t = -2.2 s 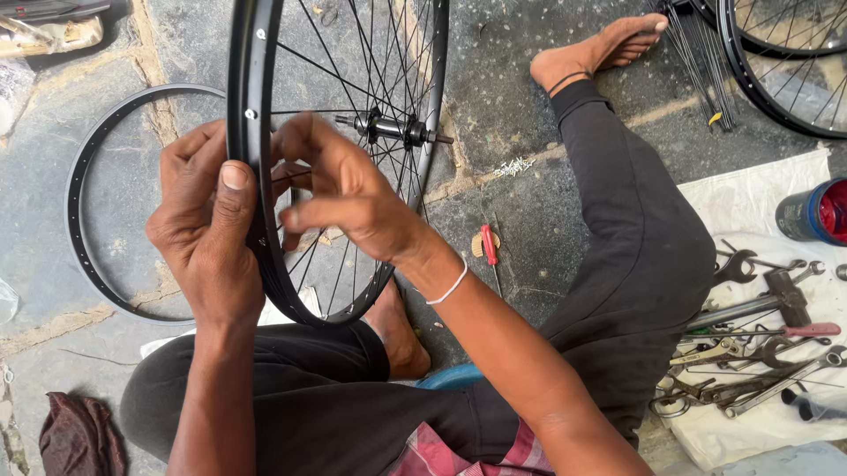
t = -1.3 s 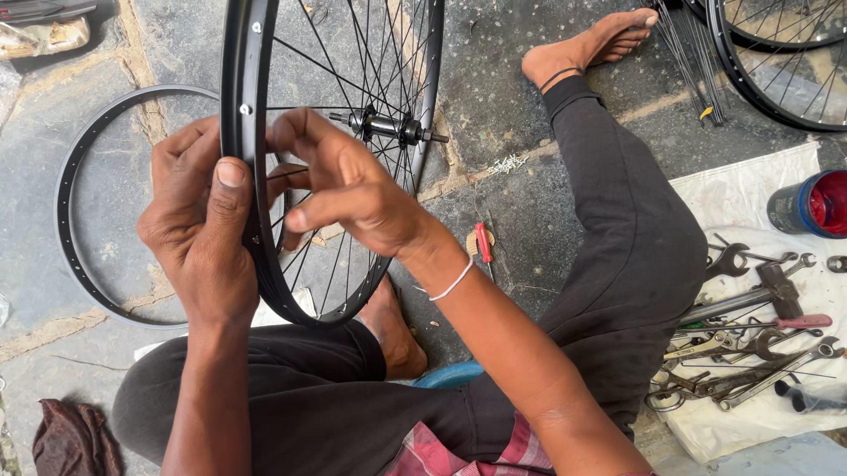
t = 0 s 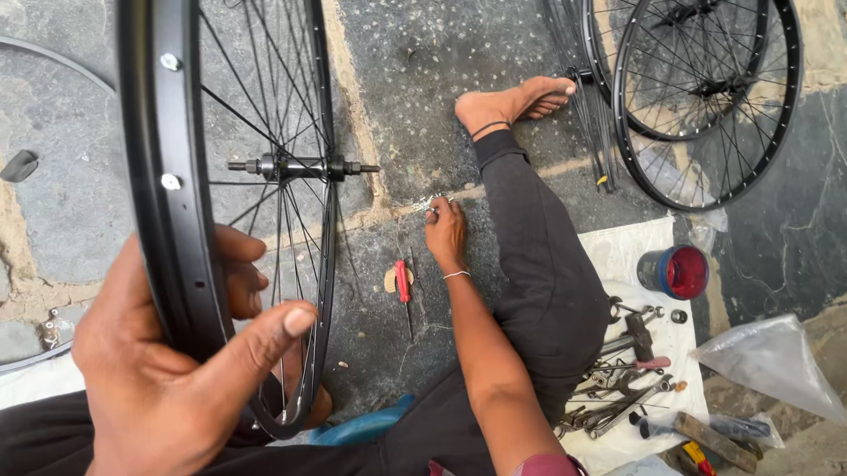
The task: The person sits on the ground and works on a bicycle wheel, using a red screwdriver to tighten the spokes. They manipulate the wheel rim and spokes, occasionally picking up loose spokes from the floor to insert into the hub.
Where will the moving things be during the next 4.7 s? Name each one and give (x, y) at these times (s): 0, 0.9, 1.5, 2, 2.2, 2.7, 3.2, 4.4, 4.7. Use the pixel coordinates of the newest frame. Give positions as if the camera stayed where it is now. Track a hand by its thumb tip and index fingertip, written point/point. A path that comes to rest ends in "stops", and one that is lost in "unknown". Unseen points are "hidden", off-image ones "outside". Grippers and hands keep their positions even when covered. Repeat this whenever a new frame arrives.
black spoked bicycle wheel: (271, 168) (191, 285) (177, 292) (253, 224) (271, 218) (334, 221) (340, 226) (312, 178) (317, 185)
left hand: (302, 302)/(250, 250) (334, 353)/(294, 316) (337, 364)/(305, 304) (214, 309)/(210, 237) (171, 308)/(197, 231) (174, 301)/(190, 233) (176, 297)/(198, 232) (316, 270)/(265, 232) (315, 272)/(265, 236)
right hand: (431, 215)/(434, 210) (256, 337)/(209, 273) (245, 349)/(202, 297) (283, 239)/(250, 245) (258, 282)/(214, 245) (228, 260)/(191, 280) (223, 302)/(194, 262) (361, 221)/(356, 195) (343, 231)/(336, 193)

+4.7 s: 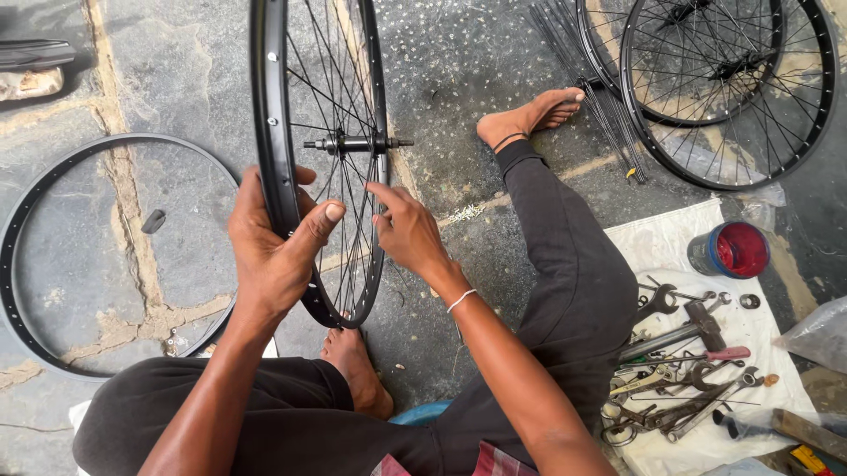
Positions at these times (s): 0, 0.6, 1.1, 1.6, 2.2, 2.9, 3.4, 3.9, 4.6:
black spoked bicycle wheel: (337, 143) (344, 140) (328, 137) (323, 120) (305, 136) (262, 169) (287, 158) (339, 161) (344, 163)
left hand: (339, 204)/(306, 184) (343, 214)/(326, 177) (337, 212)/(294, 193) (331, 220)/(298, 199) (355, 216)/(326, 197) (366, 232)/(333, 211) (302, 198)/(316, 203) (256, 204)/(259, 170) (241, 191)/(249, 176)
right hand: (378, 215)/(370, 183) (364, 203)/(344, 184) (470, 208)/(479, 198) (484, 212)/(487, 204) (465, 190)/(468, 191) (309, 210)/(274, 157) (346, 175)/(350, 142) (286, 219)/(269, 210) (339, 211)/(327, 172)

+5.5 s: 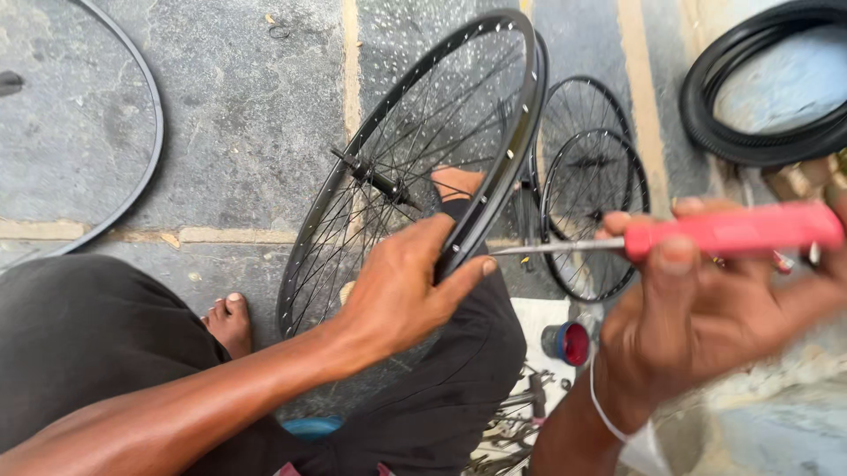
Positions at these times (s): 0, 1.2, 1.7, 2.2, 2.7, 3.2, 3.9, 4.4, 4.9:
black spoked bicycle wheel: (404, 185) (367, 182) (363, 183) (363, 182) (361, 180) (365, 175) (385, 136) (406, 139) (394, 141)
red-handled screwdriver: (688, 237) (561, 301) (532, 313) (550, 312) (565, 302) (553, 317) (368, 314) (355, 334) (355, 334)
left hand: (488, 263)/(442, 259) (492, 254)/(458, 257) (485, 242)/(459, 246) (494, 250)/(458, 254) (491, 247)/(456, 255) (496, 243)/(459, 246) (354, 202)/(314, 174) (392, 208)/(370, 182) (392, 194)/(352, 169)
right hand: (684, 250)/(841, 229) (576, 297)/(716, 250) (559, 305)/(703, 218) (563, 321)/(717, 222) (570, 303)/(727, 212) (559, 308)/(729, 205) (354, 313)/(356, 298) (383, 227)/(395, 203) (349, 224)/(363, 203)

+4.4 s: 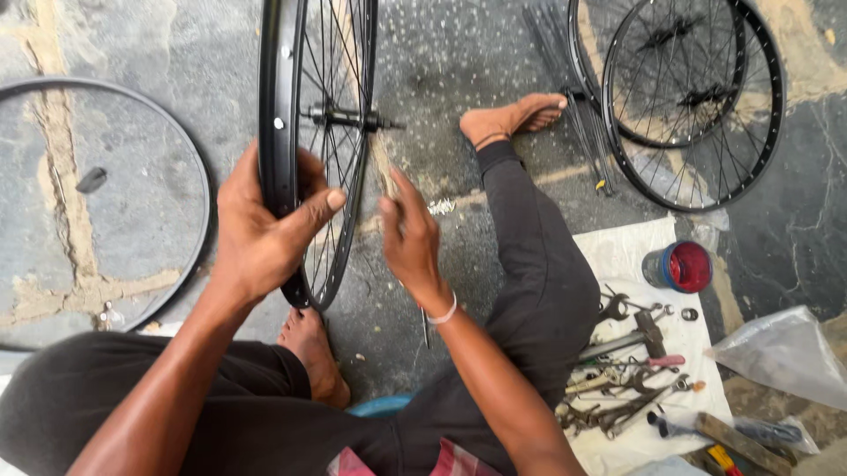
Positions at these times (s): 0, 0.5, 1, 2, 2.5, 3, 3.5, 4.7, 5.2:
black spoked bicycle wheel: (328, 116) (310, 127) (307, 149) (354, 134) (356, 139) (321, 165) (316, 166) (310, 166) (306, 164)
red-handled screwdriver: (425, 328) (425, 328) (425, 328) (425, 328) (425, 328) (425, 328) (425, 328) (425, 328) (405, 313)
left hand: (339, 194)/(310, 174) (335, 180)/(290, 167) (351, 191)/(308, 148) (365, 199)/(341, 192) (356, 203)/(334, 150) (247, 190)/(241, 147) (206, 185)/(216, 160) (218, 182)/(227, 156) (213, 151)/(234, 145)
right hand: (387, 204)/(395, 175) (366, 208)/(375, 182) (447, 228)/(455, 223) (316, 195)/(273, 131) (321, 203)/(266, 133) (290, 195)/(263, 172) (248, 201)/(224, 199) (225, 209)/(213, 193) (397, 293)/(395, 290)

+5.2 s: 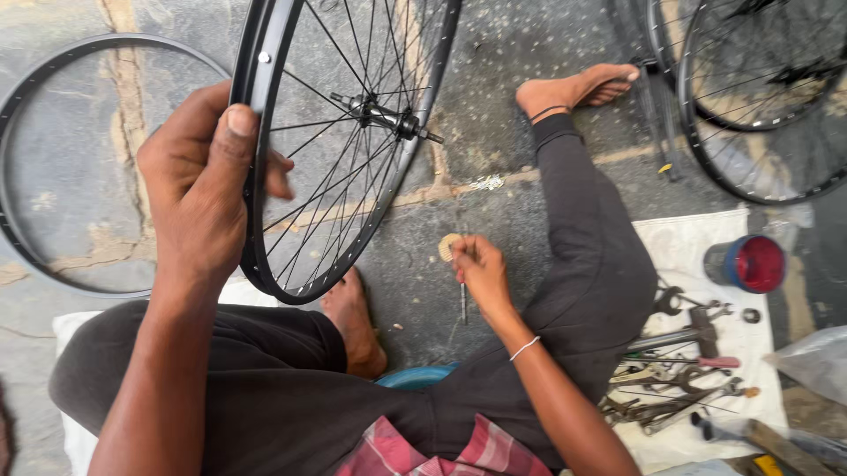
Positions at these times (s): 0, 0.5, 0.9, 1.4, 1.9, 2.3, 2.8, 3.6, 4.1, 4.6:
black spoked bicycle wheel: (364, 115) (340, 89) (427, 10) outside outside stops
red-handled screwdriver: (463, 275) (455, 250) stops
bare black wheel rim: (119, 165) (119, 165) (119, 165) (119, 165) (119, 165) (119, 165) (130, 156) (106, 115) (149, 3) (280, 7)
left hand: (243, 110)/(272, 101) (244, 41)/(275, 11) (214, 45)/(260, 45) (302, 186)/(320, 180) (304, 149)/(313, 124) (25, 142)/(1, 152) (187, 241)/(194, 256) (75, 187)/(87, 193) outside outside
right hand: (456, 254)/(454, 251) (444, 257)/(447, 229) (482, 87)/(495, 78) outside (421, 221)/(421, 203) (449, 264)/(451, 247) (451, 264)/(456, 254) (455, 260)/(460, 248) (438, 257)/(441, 245) (291, 92)/(316, 30)

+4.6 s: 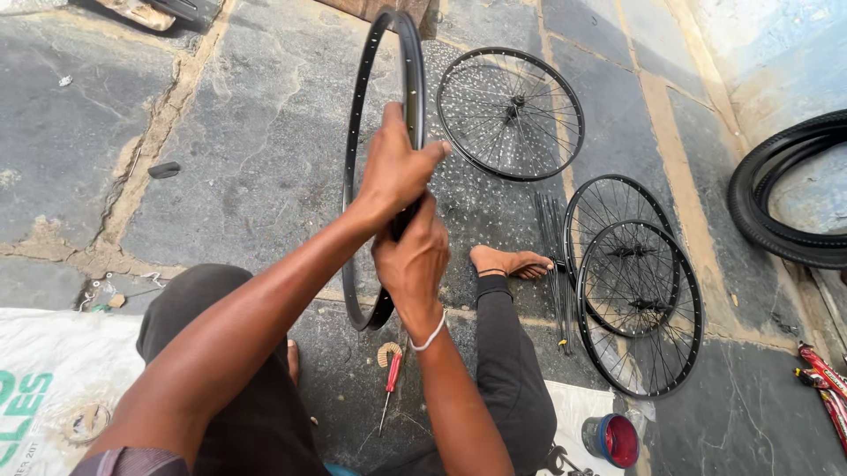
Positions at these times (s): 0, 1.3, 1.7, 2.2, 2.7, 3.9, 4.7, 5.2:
bare black wheel rim: (384, 169) (415, 125) (352, 111) (292, 234) stops
hub with bundle of loose spokes: (556, 268) (556, 268) (556, 268) (556, 268) (556, 268) (541, 292) (662, 268) (562, 224)
left hand: (443, 141)/(410, 124) (443, 135)/(421, 134) (340, 51)/(341, 69) (389, 283)/(378, 294) (452, 287)/(465, 316) (497, 244)/(527, 251) (583, 283)/(608, 222) (539, 241)/(522, 232)
right hand: (385, 214)/(417, 192) (406, 384)/(411, 379) (402, 379)/(406, 376) (391, 386)/(396, 377) (551, 337)/(553, 337) (532, 356)/(538, 363) (713, 374)/(728, 353) (746, 193)/(788, 166)

